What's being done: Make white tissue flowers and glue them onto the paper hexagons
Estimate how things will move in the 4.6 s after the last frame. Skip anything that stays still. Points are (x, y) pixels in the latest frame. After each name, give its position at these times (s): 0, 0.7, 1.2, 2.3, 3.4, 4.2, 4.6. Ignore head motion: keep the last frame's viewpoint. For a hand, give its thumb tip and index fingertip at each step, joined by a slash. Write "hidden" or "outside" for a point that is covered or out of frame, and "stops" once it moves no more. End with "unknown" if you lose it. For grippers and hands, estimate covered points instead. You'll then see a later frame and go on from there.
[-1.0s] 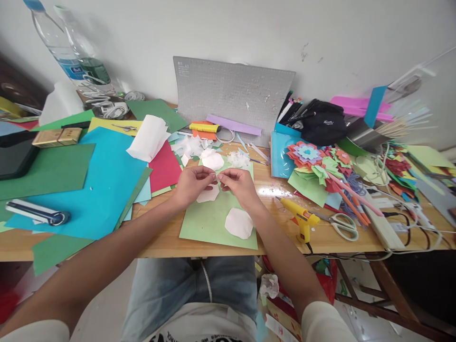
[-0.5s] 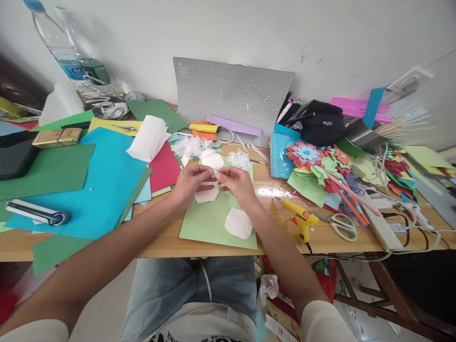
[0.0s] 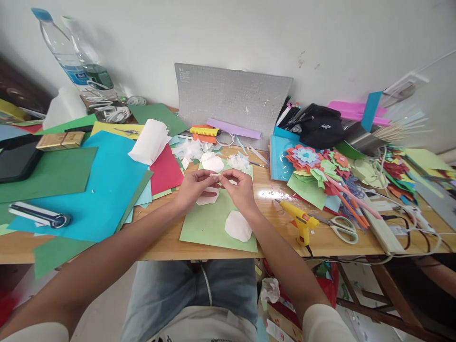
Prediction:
small white tissue piece: (217, 178) (218, 179) (217, 175) (223, 174) (238, 158) hidden hidden
small white tissue piece: hidden hidden hidden hidden (188, 152) (213, 174) (216, 175)
left hand: (221, 176)/(218, 178) (223, 177)/(219, 181) (219, 174)/(218, 176) (220, 178)/(218, 181) (189, 152)/(189, 155) (215, 170)/(213, 175) (219, 174)/(215, 178)
right hand: (220, 176)/(220, 179) (219, 176)/(218, 179) (222, 176)/(213, 176) (227, 172)/(226, 176) (241, 157)/(237, 158) (219, 173)/(218, 173) (217, 173)/(218, 175)

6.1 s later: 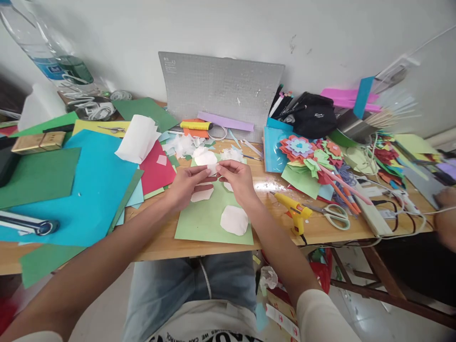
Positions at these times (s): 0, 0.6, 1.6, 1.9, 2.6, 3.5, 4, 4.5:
left hand: (213, 172)/(215, 170) (205, 168)/(208, 169) (215, 179)/(209, 174) (213, 179)/(208, 176) stops
right hand: (216, 168)/(216, 167) (211, 176)/(203, 174) (211, 177)/(212, 179) (210, 177)/(212, 178) (213, 173)/(212, 176) (211, 177)/(211, 174) (217, 174)/(214, 173) (212, 175)/(212, 175)

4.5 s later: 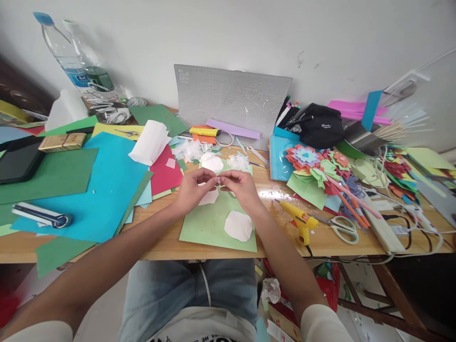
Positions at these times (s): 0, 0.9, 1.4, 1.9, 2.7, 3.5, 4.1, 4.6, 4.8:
small white tissue piece: (218, 181) (244, 164) hidden hidden hidden hidden hidden hidden hidden
small white tissue square: (171, 162) (171, 162) (175, 158) (179, 154) (213, 178) (218, 175) (216, 176) stops
left hand: (219, 179)/(217, 180) (200, 166)/(200, 168) (172, 160)/(174, 164) (182, 153)/(185, 155) (213, 171)/(218, 176) (216, 175)/(217, 179) (216, 174)/(216, 176) stops
right hand: (219, 178)/(219, 178) (243, 164)/(242, 165) (249, 165)/(247, 164) (255, 161)/(251, 161) (218, 177)/(217, 174) (219, 177)/(222, 177) (221, 176)/(220, 175) (222, 180)/(213, 177) (221, 180)/(213, 176)

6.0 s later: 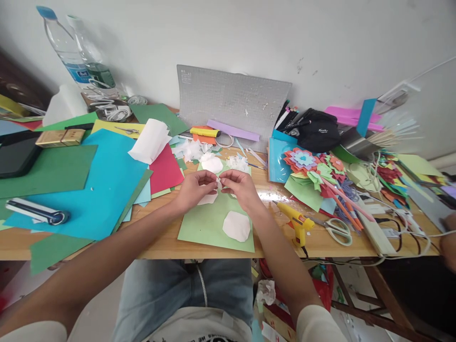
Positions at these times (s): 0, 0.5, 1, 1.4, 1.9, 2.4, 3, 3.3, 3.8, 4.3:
small white tissue square: (219, 182) (218, 183) (219, 183) (218, 182) (217, 179) (217, 178) (246, 161) hidden hidden hidden
left hand: (221, 184)/(217, 182) (222, 183)/(217, 181) (219, 182)/(217, 182) (218, 179)/(215, 177) (219, 179)/(216, 177) (219, 177)/(215, 181) (188, 153)/(189, 147) (175, 154)/(176, 149) (171, 148)/(172, 149) (215, 173)/(210, 176)
right hand: (220, 180)/(221, 179) (217, 181)/(220, 181) (222, 182)/(221, 180) (223, 180)/(219, 180) (218, 179)/(219, 182) (217, 180)/(217, 182) (247, 162)/(244, 163) (246, 165)/(242, 165) (249, 164)/(245, 164) (221, 174)/(218, 171)

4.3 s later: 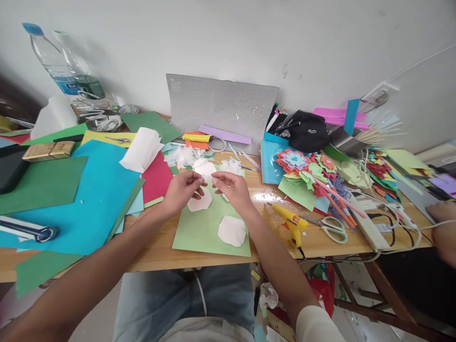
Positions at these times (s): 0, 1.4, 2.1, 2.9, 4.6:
small white tissue piece: (206, 178) (210, 185) (209, 187) (210, 182) (236, 168)
left hand: (207, 179)/(204, 183) (208, 184)/(208, 184) (209, 187)/(205, 183) (208, 184)/(207, 179) (168, 159)/(173, 159)
right hand: (213, 180)/(211, 178) (215, 183)/(214, 183) (211, 185)/(210, 189) (213, 184)/(212, 185) (240, 167)/(237, 166)

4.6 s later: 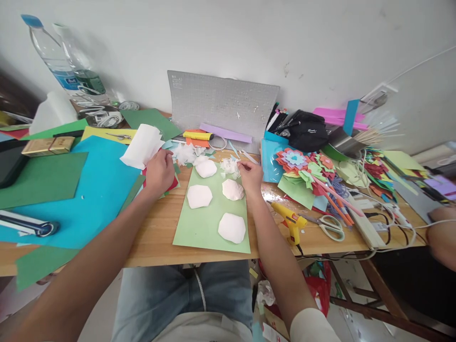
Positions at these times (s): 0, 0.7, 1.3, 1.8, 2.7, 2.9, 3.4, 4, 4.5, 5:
small white tissue piece: hidden hidden (179, 159) (207, 178) (206, 178) (206, 179) (207, 181) (207, 183) (209, 179) (210, 180)
right hand: (240, 164)/(237, 163) (245, 164)/(240, 162) (235, 167)/(229, 164) (209, 180)/(209, 180) (212, 181)/(208, 181) (212, 182)/(208, 182) stops

